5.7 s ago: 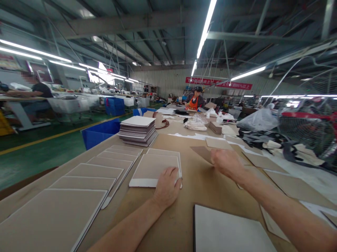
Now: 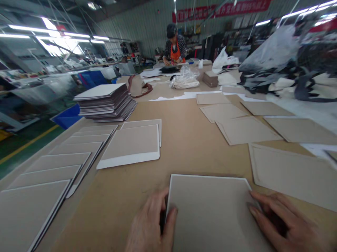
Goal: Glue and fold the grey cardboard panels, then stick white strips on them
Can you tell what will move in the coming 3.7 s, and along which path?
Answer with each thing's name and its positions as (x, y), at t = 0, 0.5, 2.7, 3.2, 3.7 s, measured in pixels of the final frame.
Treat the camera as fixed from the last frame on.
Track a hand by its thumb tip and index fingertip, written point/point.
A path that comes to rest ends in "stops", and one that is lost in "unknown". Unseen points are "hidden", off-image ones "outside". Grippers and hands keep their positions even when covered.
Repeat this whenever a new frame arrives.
grey cardboard sheet: (212, 213) (227, 237) (127, 161) (125, 157) (116, 170)
grey cardboard sheet: (292, 175) (292, 175) (292, 175) (292, 175) (277, 167)
white-faced panel: (212, 213) outside (124, 171) (124, 167) (115, 183)
left hand: (170, 209)/(170, 194) (203, 251)/(192, 208) (107, 151)/(108, 151) (112, 157)/(107, 152) (174, 210)/(180, 192)

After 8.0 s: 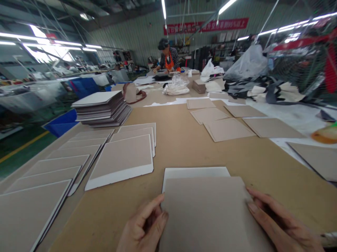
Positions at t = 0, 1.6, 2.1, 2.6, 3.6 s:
grey cardboard sheet: (208, 216) (198, 193) (196, 192) (198, 198) (206, 204)
white-faced panel: (196, 172) (196, 172) (196, 172) (196, 172) (210, 213)
right hand: (251, 206)/(248, 193) (229, 185)/(226, 178) (228, 184)/(226, 178) (232, 192)/(212, 176) (228, 170)/(222, 169)

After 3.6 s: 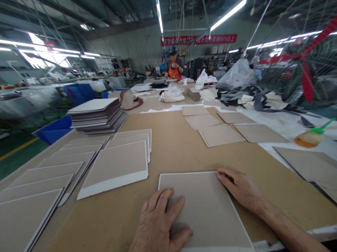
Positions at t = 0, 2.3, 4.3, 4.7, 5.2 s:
grey cardboard sheet: (200, 209) (113, 180) (115, 174) stops
white-faced panel: (202, 216) (112, 189) (114, 177) stops
left hand: (182, 229)/(183, 200) (97, 189)/(97, 175) (203, 134)/(201, 136) (201, 132)/(199, 135) (202, 122)/(204, 130)
right hand: (220, 174)/(215, 174) (225, 186)/(221, 185) (229, 134)/(231, 131) (237, 132)/(234, 130) (238, 141)/(229, 140)

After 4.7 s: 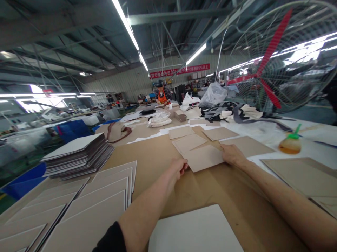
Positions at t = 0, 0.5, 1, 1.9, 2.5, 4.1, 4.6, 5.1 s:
grey cardboard sheet: (204, 157) (196, 156) (222, 185) outside outside outside outside outside
left hand: (188, 157)/(187, 160) (175, 154)/(178, 162) (169, 199)/(173, 205) outside outside unknown
right hand: (223, 150)/(221, 148) (214, 169)/(208, 167) (239, 220)/(241, 232) outside/(250, 243) (234, 244)/(233, 230) (230, 239)/(226, 227) (242, 250)/(237, 231) outside/(208, 238)

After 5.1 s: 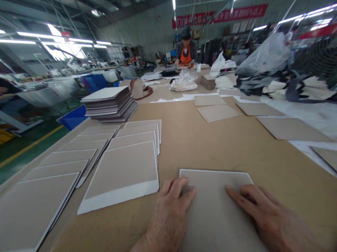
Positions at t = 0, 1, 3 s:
grey cardboard sheet: (219, 210) (220, 199) (124, 179)
white-faced panel: (219, 212) (227, 219) (120, 193)
left hand: (181, 198)/(195, 188) (205, 231)/(194, 192) (89, 206)/(85, 188)
right hand: (255, 207)/(230, 191) (249, 177)/(242, 173) (272, 204)/(263, 200)

